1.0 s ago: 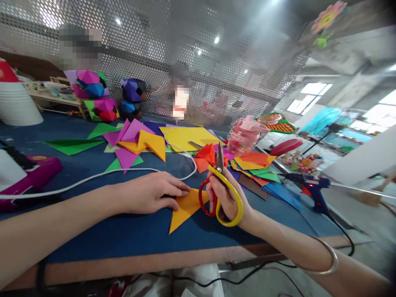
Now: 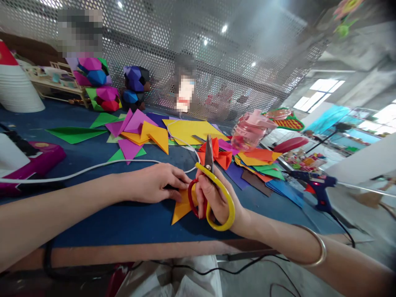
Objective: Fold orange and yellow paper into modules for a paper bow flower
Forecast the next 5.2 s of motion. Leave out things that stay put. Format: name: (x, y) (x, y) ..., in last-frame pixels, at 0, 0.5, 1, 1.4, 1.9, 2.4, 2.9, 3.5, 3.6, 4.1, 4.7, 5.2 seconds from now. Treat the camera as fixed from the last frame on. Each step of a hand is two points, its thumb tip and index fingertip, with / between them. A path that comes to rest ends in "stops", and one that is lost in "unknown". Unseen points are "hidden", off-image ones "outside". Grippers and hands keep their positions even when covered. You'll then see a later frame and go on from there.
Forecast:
yellow-orange paper square: (183, 205) (183, 205) (183, 205) (183, 205) (183, 205) (183, 205) (183, 205) (183, 205) (183, 205) (182, 194) (185, 172) (186, 165)
scissors with yellow and red handles: (209, 186) (206, 188) (189, 196) (187, 196) (222, 180) (234, 171) (265, 160) (255, 175) stops
left hand: (181, 197)/(192, 197) (183, 195)/(191, 200) (179, 191)/(178, 197) (179, 192)/(180, 199) (181, 195)/(193, 194) (181, 192)/(194, 189) (182, 195)/(194, 190) (183, 196)/(197, 191) (183, 195)/(199, 185) (187, 166)/(186, 167) (194, 158)/(199, 172) (194, 161)/(196, 158)
right hand: (200, 176)/(196, 182) (196, 178)/(194, 184) (177, 184)/(175, 192) (173, 187)/(173, 191) (212, 168)/(211, 173) (225, 160)/(224, 166) (251, 155)/(255, 159) (250, 172)/(248, 163) (234, 175)/(228, 163) (195, 175)/(191, 178) (207, 160)/(204, 163) (212, 149)/(207, 145)

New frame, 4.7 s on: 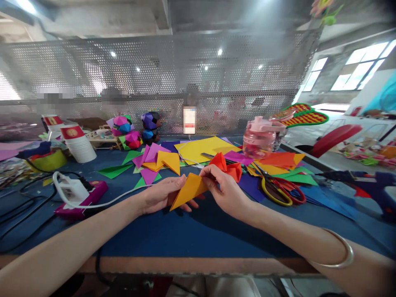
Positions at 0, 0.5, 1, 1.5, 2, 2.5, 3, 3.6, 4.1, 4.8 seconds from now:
yellow-orange paper square: (190, 190) (190, 184) (197, 179) (193, 181) (195, 181) (190, 179) (189, 179) (190, 181) (199, 208) (199, 210)
left hand: (190, 177)/(201, 189) (190, 180)/(197, 177) (194, 185)/(198, 175) (180, 169)/(185, 170) (183, 172)/(185, 171) (181, 171)/(182, 170) (181, 171)/(182, 170) (182, 173)/(183, 172) (193, 188)/(196, 187) (192, 192)/(202, 191)
right hand: (204, 177)/(202, 180) (206, 166)/(206, 163) (204, 168)/(207, 160) (205, 181)/(202, 160) (207, 175)/(204, 158) (211, 164)/(210, 160) (206, 168)/(209, 157) (214, 164)/(211, 159) (199, 181)/(204, 163) (194, 189)/(197, 170)

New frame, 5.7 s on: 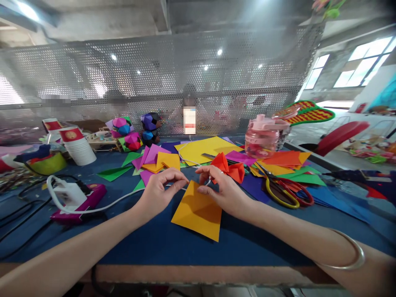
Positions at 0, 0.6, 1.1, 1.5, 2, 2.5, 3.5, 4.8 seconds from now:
left hand: (185, 180)/(188, 184) (177, 201)/(198, 209) (190, 246)/(201, 199) (190, 225)/(198, 223) (187, 207)/(191, 201) (186, 218)/(203, 222) (193, 237)/(204, 224) (198, 241)/(202, 224)
right hand: (197, 186)/(197, 174) (212, 173)/(201, 177) (216, 212)/(211, 219) (229, 219)/(220, 230) (212, 204)/(216, 210) (212, 202)/(212, 208) (211, 201)/(212, 206) (215, 195)/(207, 193)

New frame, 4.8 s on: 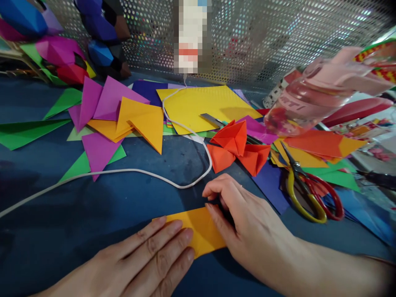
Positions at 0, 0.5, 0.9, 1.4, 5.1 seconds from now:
yellow-orange paper square: (197, 232) (198, 231) (197, 227) (195, 227) (188, 229)
scissors with yellow and red handles: (304, 185) (304, 185) (304, 185) (304, 185) (221, 237)
right hand: (217, 203)/(206, 200) (224, 199)/(209, 201) (221, 259)/(196, 266) unknown

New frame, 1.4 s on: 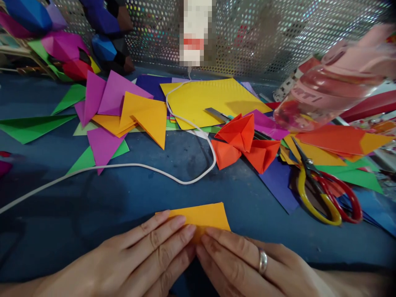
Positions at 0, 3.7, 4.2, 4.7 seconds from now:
scissors with yellow and red handles: (318, 184) (216, 257) (277, 239) hidden

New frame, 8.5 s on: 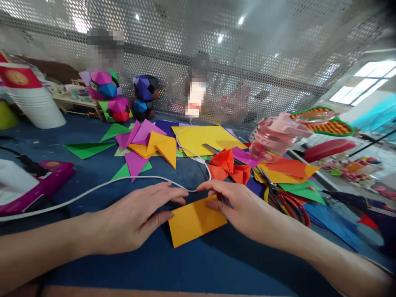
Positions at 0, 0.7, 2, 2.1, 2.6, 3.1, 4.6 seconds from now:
yellow-orange paper square: (197, 220) (181, 203) (178, 190) (178, 196) (196, 213) (194, 215) (189, 206)
left hand: (170, 211)/(188, 194) (200, 211)/(197, 168) (187, 209)/(191, 184) (189, 217)/(191, 191) (176, 245)/(202, 246) (180, 250)/(201, 250) (182, 263)/(214, 248)
right hand: (210, 199)/(197, 190) (216, 196)/(199, 202) (202, 218)/(195, 218) (201, 222)/(196, 222) (211, 247)/(209, 246) (215, 243)/(216, 240) (198, 220)/(213, 220)

